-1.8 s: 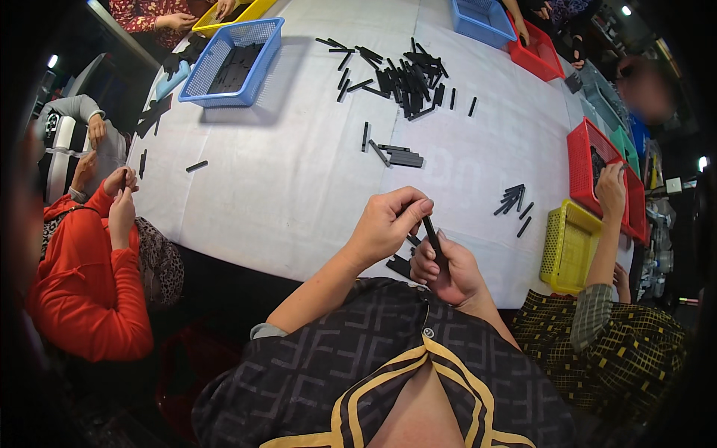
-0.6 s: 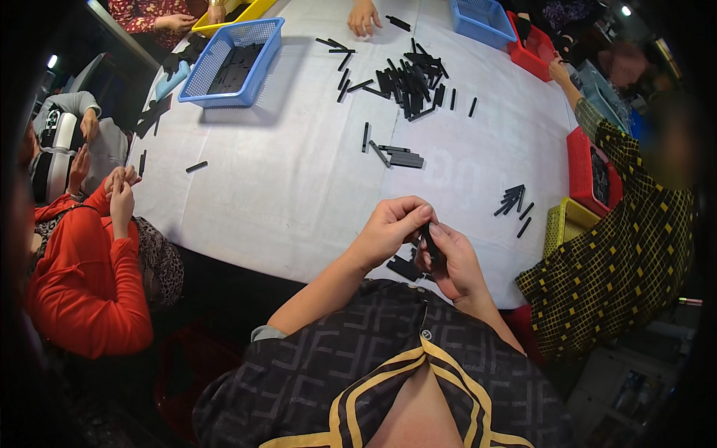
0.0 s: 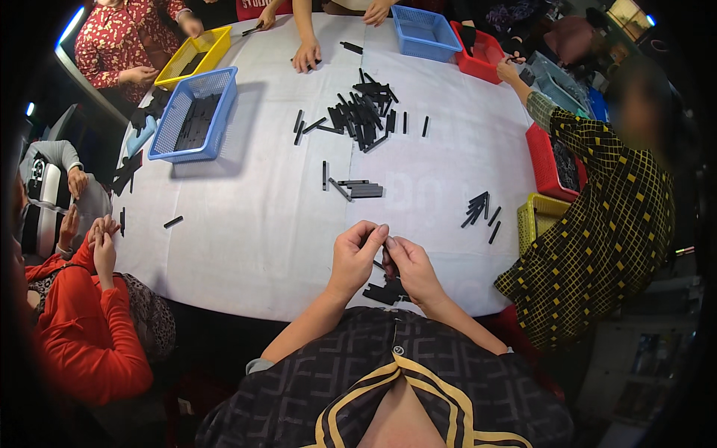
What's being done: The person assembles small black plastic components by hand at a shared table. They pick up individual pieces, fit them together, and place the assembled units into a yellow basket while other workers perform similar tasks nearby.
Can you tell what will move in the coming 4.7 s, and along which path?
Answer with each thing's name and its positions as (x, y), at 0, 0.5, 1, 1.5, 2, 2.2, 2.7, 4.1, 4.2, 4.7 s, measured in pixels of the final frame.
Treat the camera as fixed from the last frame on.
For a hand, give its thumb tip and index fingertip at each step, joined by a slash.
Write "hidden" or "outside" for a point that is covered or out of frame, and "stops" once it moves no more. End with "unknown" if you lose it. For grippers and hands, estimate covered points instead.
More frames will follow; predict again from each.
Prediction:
black plastic stick: (388, 253) (423, 227) (494, 252) stops
black plastic stick: (341, 189) (341, 189) (341, 189) (342, 197) (392, 228) (390, 235) (384, 255) (391, 234) stops
left hand: (383, 227)/(384, 240) (369, 218)/(371, 227) (346, 214)/(341, 207) (345, 201)/(342, 198) (381, 200)/(377, 200) (410, 196)/(403, 176) (397, 185)/(385, 164) (378, 202)/(381, 204) (372, 199)/(378, 201) (378, 205)/(382, 208)
right hand: (388, 240)/(385, 261) (432, 236)/(426, 252) (487, 248)/(486, 249) (410, 249)/(404, 247) (397, 230)/(394, 249) (390, 237)/(389, 258) (384, 245)/(389, 267) (403, 236)/(401, 255) stops

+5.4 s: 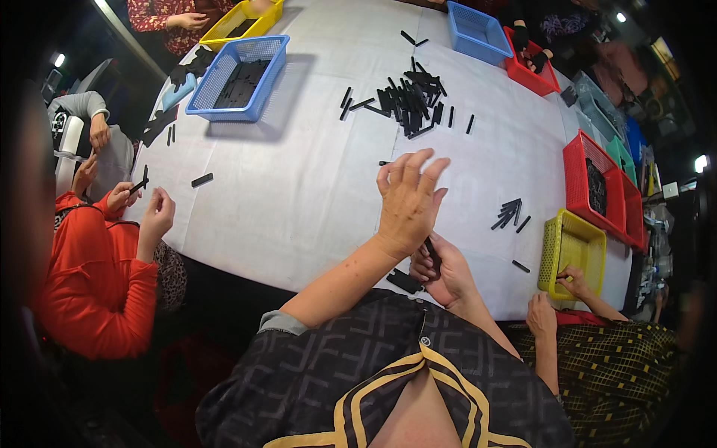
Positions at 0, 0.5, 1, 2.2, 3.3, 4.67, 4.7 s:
black plastic stick: (431, 250) (421, 237) hidden (430, 245) (430, 244) hidden hidden
left hand: (432, 185)/(431, 152) (425, 161)/(419, 132) (483, 207)/(488, 188) (427, 212)/(428, 219) (421, 206)/(437, 214) (453, 222)/(455, 208) (446, 214)/(448, 199)
right hand: (432, 233)/(428, 254) (429, 233)/(429, 256) (416, 240)/(420, 263) (439, 238)/(437, 263) (439, 236)/(436, 263) (414, 244)/(414, 263) (414, 244)/(415, 263)

